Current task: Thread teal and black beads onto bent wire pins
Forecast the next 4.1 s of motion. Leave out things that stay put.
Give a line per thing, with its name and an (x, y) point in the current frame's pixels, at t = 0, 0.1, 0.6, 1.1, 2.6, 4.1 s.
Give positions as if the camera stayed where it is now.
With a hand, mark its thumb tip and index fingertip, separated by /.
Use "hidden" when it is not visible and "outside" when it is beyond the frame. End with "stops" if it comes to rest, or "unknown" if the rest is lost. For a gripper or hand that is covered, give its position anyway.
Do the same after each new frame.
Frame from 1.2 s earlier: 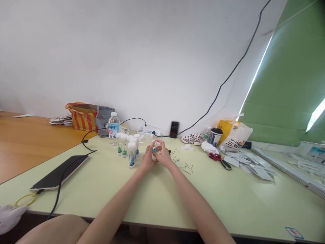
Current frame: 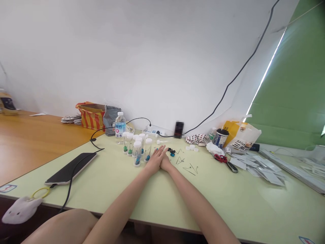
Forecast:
teal bead: hidden hidden hidden (157, 149) (165, 152) (168, 152)
left hand: (158, 161)/(168, 149) (156, 163)/(164, 150) (157, 164)/(162, 152) (161, 160)/(161, 155) (165, 155)/(166, 155) (169, 156)/(169, 156)
right hand: (157, 158)/(155, 153) (158, 159)/(155, 154) (159, 159)/(155, 159) (169, 144)/(166, 141) (177, 154)/(172, 149) (184, 157)/(184, 157)

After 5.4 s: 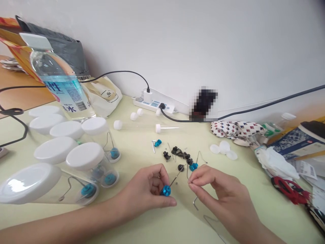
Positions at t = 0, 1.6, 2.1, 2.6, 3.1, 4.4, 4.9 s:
teal bead: (166, 191) (172, 180) (172, 181) (170, 178) (170, 177) (171, 182) (172, 182)
bent wire pin: (175, 180) (170, 162) (171, 164) (169, 161) (168, 160) (171, 164) (171, 165)
small silver hex key: (195, 202) (195, 202) (195, 202) (195, 202) (194, 203) (181, 181) (179, 182)
left hand: (177, 204)/(166, 189) (173, 177)/(174, 183) (174, 178)/(174, 183) (171, 175)/(173, 179) (172, 171)/(175, 175) (174, 179)/(176, 183) (175, 179)/(177, 185)

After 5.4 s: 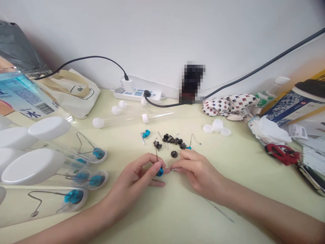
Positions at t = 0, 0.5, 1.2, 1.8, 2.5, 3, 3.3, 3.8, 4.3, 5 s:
teal bead: (159, 171) (159, 171) (158, 170) (162, 168) (172, 202) (179, 219) outside outside outside (168, 241)
bent wire pin: (157, 155) (156, 153) (154, 152) (160, 153) (175, 183) (180, 205) (170, 230) hidden hidden (167, 224)
small silver hex key: (174, 169) (173, 170) (174, 170) (175, 169) (182, 195) hidden hidden hidden hidden hidden
left hand: (161, 166)/(165, 171) (161, 167)/(164, 170) (160, 163)/(164, 167) (162, 170)/(169, 163) (176, 211)/(180, 197) (186, 237)/(186, 200) outside/(172, 218) outside/(174, 238) outside/(178, 228) outside/(174, 220)
right hand: (181, 167)/(171, 171) (182, 172)/(172, 174) (181, 173)/(169, 173) (184, 171)/(170, 168) (191, 202)/(177, 194) (190, 190)/(182, 188) (183, 207)/(174, 202) (184, 211)/(180, 206) (185, 208)/(179, 207) (183, 215)/(182, 213)

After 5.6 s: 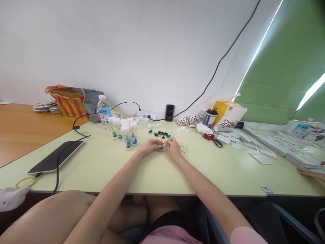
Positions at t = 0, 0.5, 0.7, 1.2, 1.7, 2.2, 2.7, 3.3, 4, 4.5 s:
teal bead: (162, 146) (162, 146) (162, 146) (162, 145) (161, 145) (162, 146) (161, 145) (157, 141) stops
left hand: (163, 146)/(163, 145) (163, 145)/(163, 144) (163, 145)/(164, 145) (162, 145)/(163, 144) (163, 145)/(163, 144) (163, 145)/(163, 144) (162, 144)/(163, 143) (158, 139)/(159, 139) stops
right hand: (166, 142)/(166, 146) (167, 143)/(165, 144) (167, 143)/(165, 145) (167, 143)/(165, 144) (167, 142)/(165, 145) (166, 143)/(164, 145) (164, 146)/(163, 147) (169, 143)/(168, 145) (181, 141)/(179, 139) (179, 142)/(177, 139)

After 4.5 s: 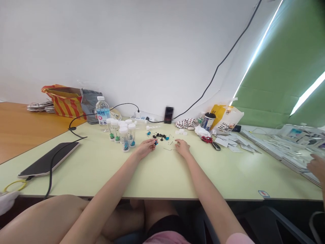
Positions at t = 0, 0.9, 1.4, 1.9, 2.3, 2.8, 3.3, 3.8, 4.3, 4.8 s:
right hand: (177, 145)/(175, 141) (160, 139)/(161, 140) (158, 147)/(161, 146) (158, 147)/(160, 144) (162, 142)/(161, 143) (160, 144)/(160, 145) (159, 144)/(160, 143) (158, 146)/(159, 146) (158, 146)/(159, 143) (158, 146)/(160, 143)

